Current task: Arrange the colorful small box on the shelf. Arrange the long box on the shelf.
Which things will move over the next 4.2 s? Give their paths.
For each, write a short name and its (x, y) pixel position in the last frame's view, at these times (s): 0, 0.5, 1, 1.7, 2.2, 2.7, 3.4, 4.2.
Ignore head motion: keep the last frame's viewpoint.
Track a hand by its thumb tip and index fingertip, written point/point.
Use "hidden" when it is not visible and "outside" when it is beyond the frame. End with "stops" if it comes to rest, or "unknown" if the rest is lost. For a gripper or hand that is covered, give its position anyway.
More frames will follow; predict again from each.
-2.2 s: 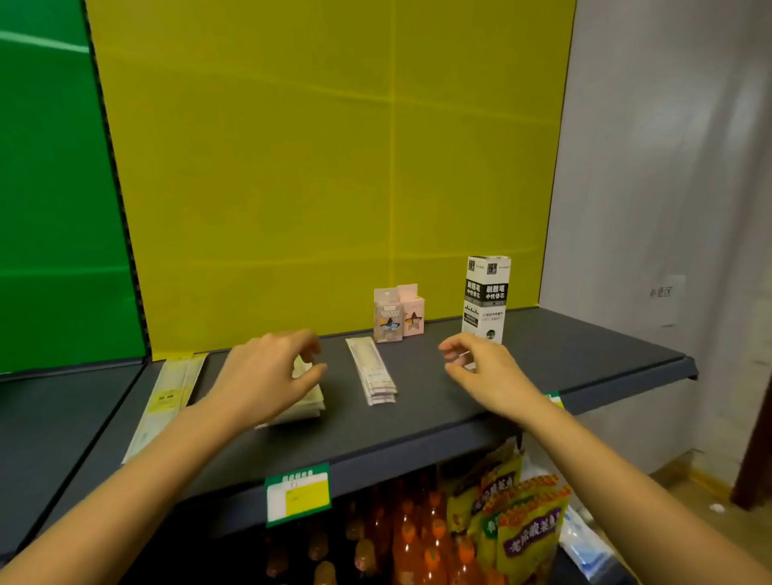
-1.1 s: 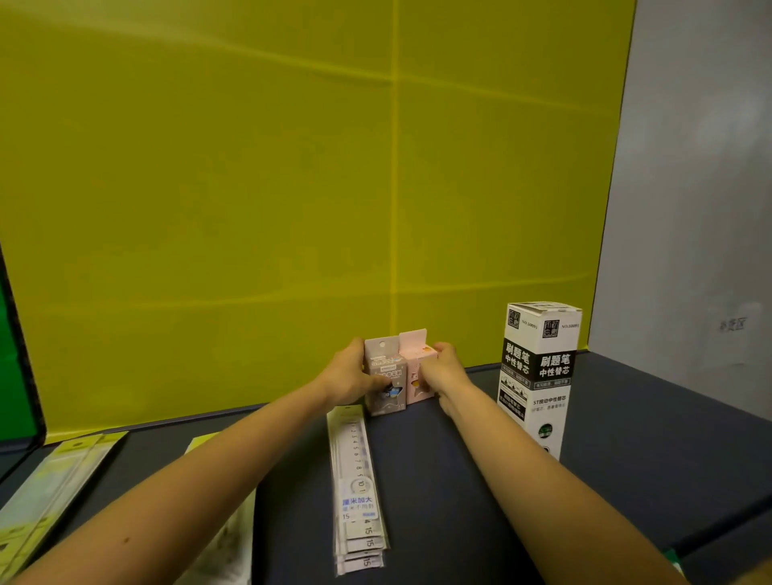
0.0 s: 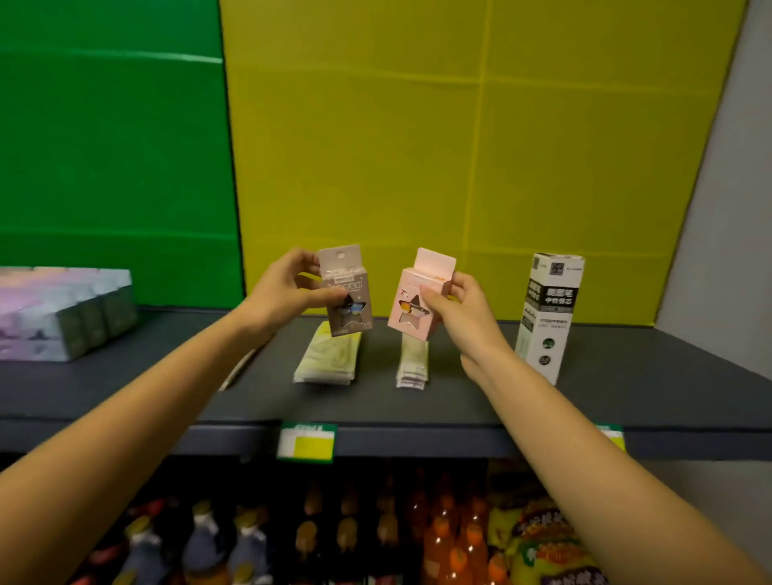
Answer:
grey-brown small box with star window: (346, 293) (75, 369) outside outside outside outside outside outside
pink small box with star window: (420, 296) (245, 343) outside outside outside outside outside outside
left hand: (343, 292)/(330, 264) (89, 367)/(67, 336) outside outside outside outside outside outside
right hand: (425, 288)/(437, 273) (246, 334)/(256, 316) outside outside outside outside outside outside

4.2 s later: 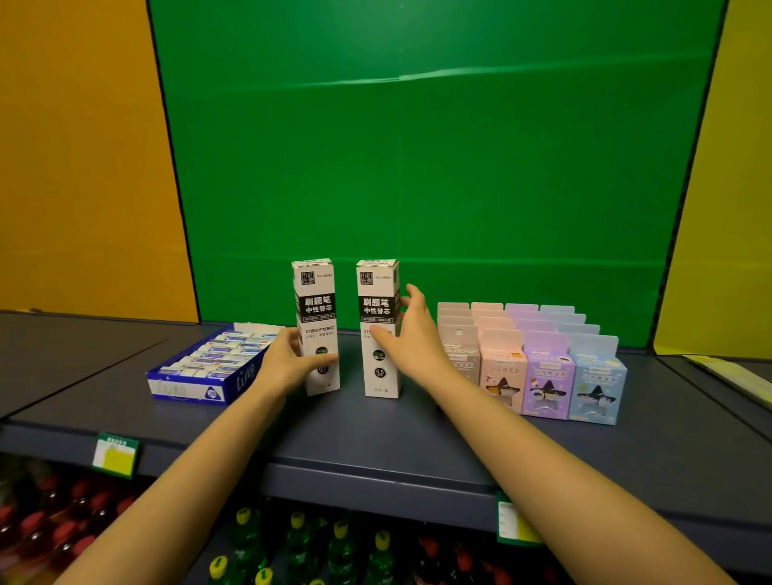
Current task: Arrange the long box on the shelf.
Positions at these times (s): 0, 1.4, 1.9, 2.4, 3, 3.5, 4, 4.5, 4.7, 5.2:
long white pen refill box: (317, 327) outside outside outside outside outside outside outside outside outside
long white pen refill box: (379, 328) outside hidden hidden outside outside outside outside outside outside
left hand: (336, 355)/(308, 333) outside outside outside outside outside outside outside outside outside
right hand: (369, 324)/(408, 280) outside unknown

